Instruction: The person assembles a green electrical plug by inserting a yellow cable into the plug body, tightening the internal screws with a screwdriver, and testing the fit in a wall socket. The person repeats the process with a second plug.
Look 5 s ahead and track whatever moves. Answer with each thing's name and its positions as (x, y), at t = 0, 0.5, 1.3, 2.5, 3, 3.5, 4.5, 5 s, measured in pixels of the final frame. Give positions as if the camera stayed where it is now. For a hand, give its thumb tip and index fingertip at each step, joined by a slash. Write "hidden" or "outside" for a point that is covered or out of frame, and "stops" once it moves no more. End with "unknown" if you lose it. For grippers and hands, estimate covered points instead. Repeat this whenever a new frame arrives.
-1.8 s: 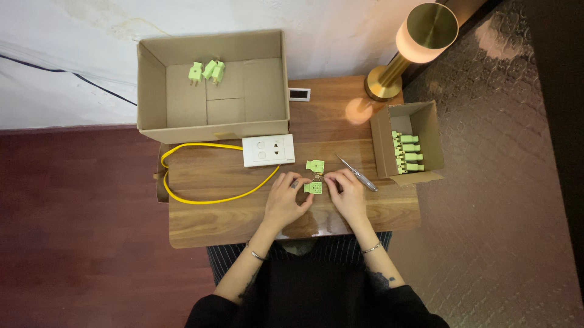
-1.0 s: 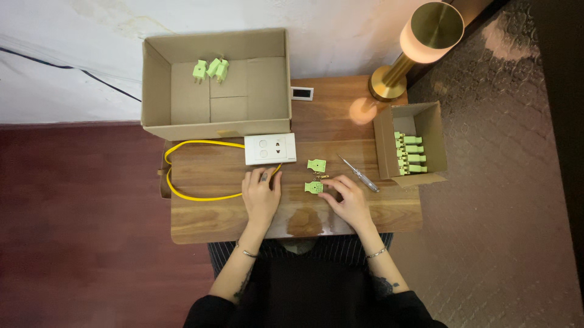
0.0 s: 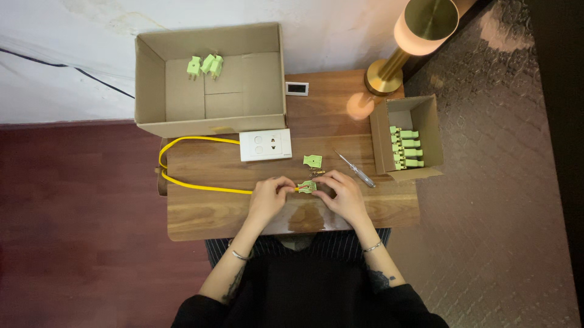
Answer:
brass plug prong: (320, 173) (320, 173) (320, 173) (318, 187) stops
brass plug prong: (314, 170) (314, 170) (314, 170) (314, 170) (314, 170) (314, 170) (318, 168) (319, 183)
right hand: (312, 192)/(313, 181) (312, 192)/(314, 181) (313, 192)/(314, 180) (325, 191)/(321, 189) (324, 191)/(320, 190) (319, 192)/(317, 189) (322, 172)/(321, 170) (322, 184)/(321, 183)

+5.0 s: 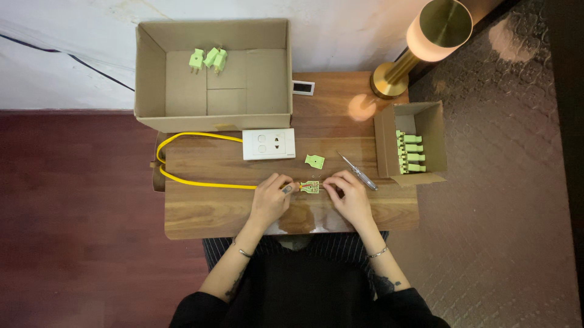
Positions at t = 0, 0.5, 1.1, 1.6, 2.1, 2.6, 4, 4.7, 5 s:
green plug cover half: (315, 161) (315, 161) (315, 161) (315, 161) (316, 162) (316, 162) (311, 188) stops
right hand: (324, 186)/(324, 185) (319, 189)/(318, 187) (314, 190)/(314, 186) (322, 176)/(321, 169) (320, 169)/(321, 162) (318, 171)/(321, 159) (313, 197)/(311, 183) stops

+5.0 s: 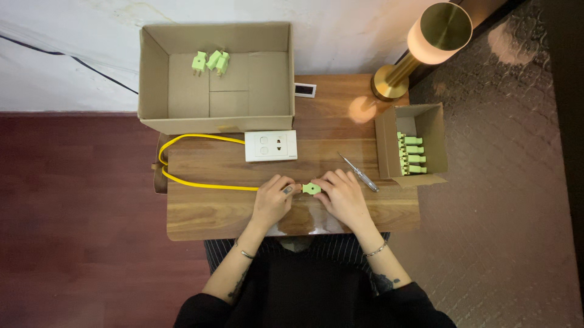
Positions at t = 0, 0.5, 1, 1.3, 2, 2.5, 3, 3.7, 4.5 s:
left hand: (292, 188)/(294, 192) (309, 197)/(307, 189) (312, 198)/(308, 193) (314, 197)/(314, 188) (307, 195)/(307, 194) (309, 197)/(306, 193) (312, 181)/(313, 178) (309, 178)/(307, 177) (313, 196)/(309, 191)
right hand: (313, 198)/(314, 184) (313, 197)/(310, 186) (318, 198)/(318, 191) (325, 194)/(325, 191) (322, 196)/(322, 188) (317, 197)/(318, 186) stops

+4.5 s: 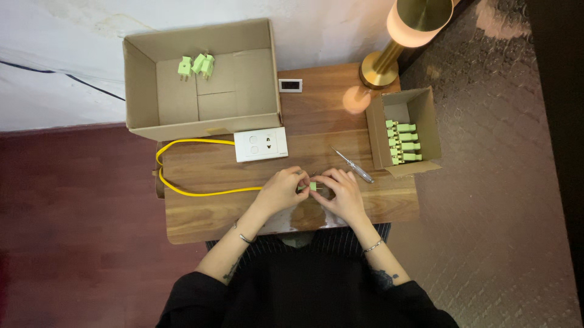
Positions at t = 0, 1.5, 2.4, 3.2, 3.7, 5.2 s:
yellow cable: (161, 176) (161, 176) (160, 177) (161, 188) stops
green plug body half: (311, 186) (311, 187) (309, 184) (303, 170) (305, 167) (308, 169)
green plug cover half: (311, 187) (311, 188) (309, 185) (303, 170) (305, 167) (308, 169)
left hand: (308, 190)/(304, 186) (305, 187)/(300, 189) (309, 189)/(311, 186) (298, 169)/(299, 171) (298, 165)/(307, 165) (304, 168)/(307, 168)
right hand: (312, 193)/(312, 181) (312, 193)/(312, 182) (323, 173)/(319, 173) (316, 171)/(319, 172) (322, 163)/(319, 165) (312, 165)/(310, 157)

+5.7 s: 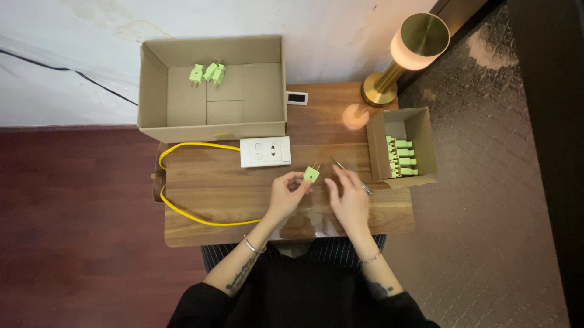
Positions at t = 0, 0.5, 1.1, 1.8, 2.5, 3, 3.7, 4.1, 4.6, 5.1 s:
clear-handled tester screwdriver: (353, 178) (352, 182) (337, 185) stops
right hand: (327, 181)/(333, 167) (356, 193)/(360, 188) (349, 193)/(345, 189) (344, 191)/(341, 188) (337, 194)/(344, 195) (340, 196)/(343, 194) (335, 193)/(352, 198) (337, 200)/(340, 196) (340, 193)/(349, 193) (335, 196)/(342, 183)

